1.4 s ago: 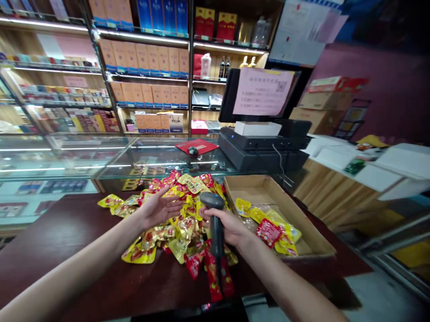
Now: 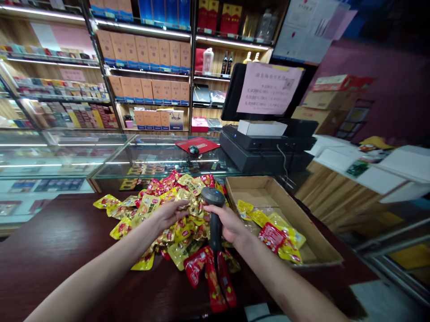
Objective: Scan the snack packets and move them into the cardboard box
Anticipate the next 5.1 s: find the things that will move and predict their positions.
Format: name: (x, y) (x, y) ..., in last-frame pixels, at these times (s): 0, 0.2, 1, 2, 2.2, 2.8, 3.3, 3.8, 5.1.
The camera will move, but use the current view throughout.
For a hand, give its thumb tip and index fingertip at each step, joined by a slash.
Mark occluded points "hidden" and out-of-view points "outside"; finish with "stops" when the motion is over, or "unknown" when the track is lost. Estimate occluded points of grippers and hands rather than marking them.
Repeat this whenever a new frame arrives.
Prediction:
black handheld barcode scanner: (215, 216) (213, 213) (212, 211) (203, 228) (204, 228) (241, 212) (316, 227) (246, 212) (199, 224)
shiny gold snack packet: (191, 204) (192, 204) (190, 189) (193, 186) (192, 186) (211, 198) (273, 222) (277, 224) (277, 224)
left hand: (189, 202)/(185, 199) (192, 199)/(189, 197) (192, 190)/(186, 188) (192, 190)/(186, 187) (193, 190)/(184, 187) (220, 195)/(215, 193) (274, 201)/(273, 207) (199, 189)/(202, 193) (181, 218)/(176, 216)
right hand: (203, 208)/(204, 202) (204, 204)/(204, 199) (200, 208)/(199, 200) (190, 221)/(194, 220) (189, 220)/(194, 220) (231, 206)/(230, 199) (303, 217)/(300, 212) (236, 207)/(234, 199) (190, 222)/(187, 214)

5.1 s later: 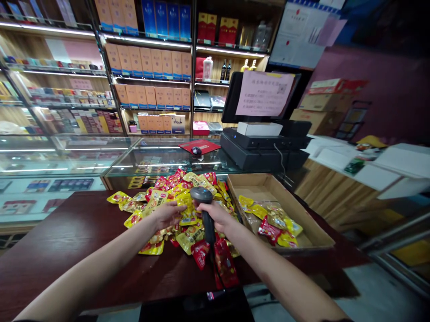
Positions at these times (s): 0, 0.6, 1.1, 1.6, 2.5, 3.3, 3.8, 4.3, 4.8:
black handheld barcode scanner: (205, 211) (223, 210) (216, 227) (216, 226) (275, 205) (252, 201) (200, 203) (193, 197) (206, 192)
yellow snack packet: (187, 209) (199, 197) (200, 186) (201, 186) (242, 195) (251, 202) (256, 207) stops
yellow snack packet: hidden hidden hidden hidden hidden hidden hidden (179, 192) (187, 186)
left hand: (189, 207)/(184, 207) (201, 194)/(195, 193) (202, 186)/(197, 187) (202, 185)/(197, 185) (239, 175)/(248, 188) (215, 175)/(220, 187) (163, 181)/(170, 191) (181, 190)/(180, 188) (190, 190)/(188, 189)
right hand: (197, 210)/(194, 204) (214, 208)/(213, 203) (202, 220)/(205, 219) (202, 218)/(205, 220) (266, 195)/(264, 192) (243, 195)/(241, 191) (192, 200)/(192, 197) (188, 193)/(188, 190) (200, 189)/(198, 184)

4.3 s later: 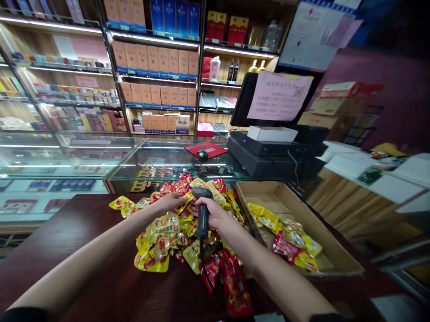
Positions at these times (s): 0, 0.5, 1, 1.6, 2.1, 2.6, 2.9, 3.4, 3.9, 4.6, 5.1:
black handheld barcode scanner: (202, 208) (217, 203) (230, 211) (236, 236) (234, 245) (233, 244) (246, 235) (321, 249) (354, 261) (281, 316) (253, 286)
yellow snack packet: (186, 202) (193, 197) (202, 193) (211, 192) (214, 192) (212, 193) (214, 199) (264, 222) (293, 243) stops
red snack packet: (235, 287) (235, 287) (235, 287) (235, 287) (235, 287) (235, 287) (235, 287) (235, 287) (235, 287) (235, 287) (214, 268)
left hand: (189, 199)/(187, 197) (199, 201)/(196, 198) (213, 199)/(205, 197) (218, 197)/(208, 193) (220, 197)/(208, 193) (218, 196)/(207, 191) (221, 201)/(212, 198) (267, 203)/(281, 218) (267, 209)/(272, 216) (215, 270)/(230, 275) (221, 265)/(222, 258)
right hand: (197, 204)/(196, 200) (210, 200)/(208, 195) (223, 207)/(220, 199) (223, 232)/(224, 229) (221, 244)/(222, 241) (220, 242)/(222, 241) (234, 229)/(233, 224) (311, 235)/(300, 226) (344, 247)/(331, 235) (266, 305)/(257, 282) (242, 282)/(232, 261)

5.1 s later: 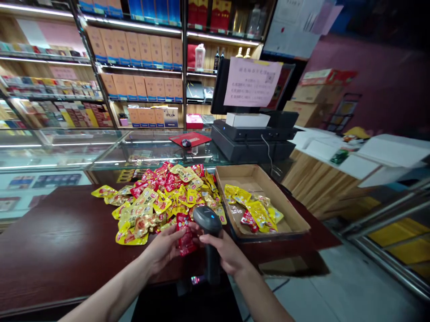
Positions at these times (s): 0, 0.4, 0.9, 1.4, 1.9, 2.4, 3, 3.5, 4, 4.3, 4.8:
black handheld barcode scanner: (210, 241) (203, 205) (200, 183) (194, 187) (201, 183) (235, 191) (276, 203) (223, 187) (193, 170) (193, 175) (206, 185)
red snack packet: (186, 235) (185, 201) (181, 174) (180, 174) (184, 175) (213, 187) (242, 212) stops
pale gold snack packet: (183, 174) (183, 174) (183, 174) (183, 174) (183, 174) (183, 174) (183, 174) (183, 174) (181, 170) (180, 175) (191, 181)
left hand: (188, 229)/(190, 225) (183, 193)/(183, 193) (186, 169)/(185, 169) (185, 171)/(184, 169) (187, 171)/(185, 172) (204, 165)/(211, 175) (236, 170)/(244, 183) (180, 166)/(190, 176) (169, 165)/(177, 171) (178, 172)/(181, 172) (192, 181)/(177, 167)
right hand: (200, 238)/(197, 225) (194, 201)/(193, 195) (187, 179)/(188, 177) (182, 181)/(184, 189) (191, 179)/(191, 175) (228, 181)/(226, 179) (270, 190)/(266, 187) (214, 178)/(214, 175) (182, 166)/(183, 164) (183, 173)/(183, 169) (196, 181)/(195, 178)

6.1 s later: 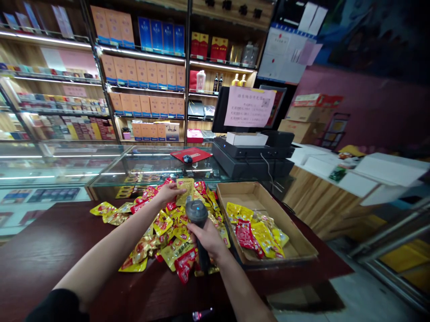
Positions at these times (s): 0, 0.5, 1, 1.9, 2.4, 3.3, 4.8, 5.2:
black handheld barcode scanner: (200, 230) (200, 230) (219, 223) (274, 222) (211, 217) (176, 225) (206, 221) (202, 230)
pale gold snack packet: (185, 191) (186, 192) (198, 201) (256, 222) stops
yellow snack packet: hidden hidden hidden hidden (190, 210) (162, 217) (189, 194) (190, 192)
left hand: (188, 191)/(185, 188) (188, 191)/(185, 189) (199, 197)/(196, 197) (232, 186)/(237, 198) (169, 187)/(181, 196) (159, 218)/(160, 215) (193, 190)/(192, 194) (195, 189)/(189, 191)
right hand: (186, 223)/(190, 230) (186, 224)/(190, 228) (208, 216)/(208, 209) (265, 211)/(262, 207) (201, 212)/(201, 208) (167, 222)/(166, 219) (197, 216)/(197, 215) (190, 224)/(193, 230)

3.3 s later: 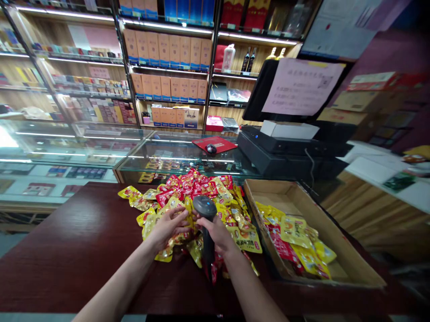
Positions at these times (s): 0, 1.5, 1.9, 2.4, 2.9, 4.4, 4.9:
black handheld barcode scanner: (207, 224) (242, 225) (239, 236) (236, 236) (235, 236) (317, 218) (233, 223)
yellow snack packet: (191, 213) (221, 191) (221, 189) (223, 188) (223, 187) (284, 212) (284, 212)
left hand: (188, 213)/(187, 209) (225, 187)/(222, 191) (227, 186)/(218, 186) (226, 188)/(221, 185) (226, 188)/(221, 185) (267, 183)/(268, 187) (192, 194)/(198, 196)
right hand: (197, 220)/(195, 216) (232, 218)/(230, 216) (225, 227)/(227, 234) (223, 227)/(226, 236) (223, 229)/(225, 236) (305, 207)/(300, 200) (222, 216)/(219, 210)

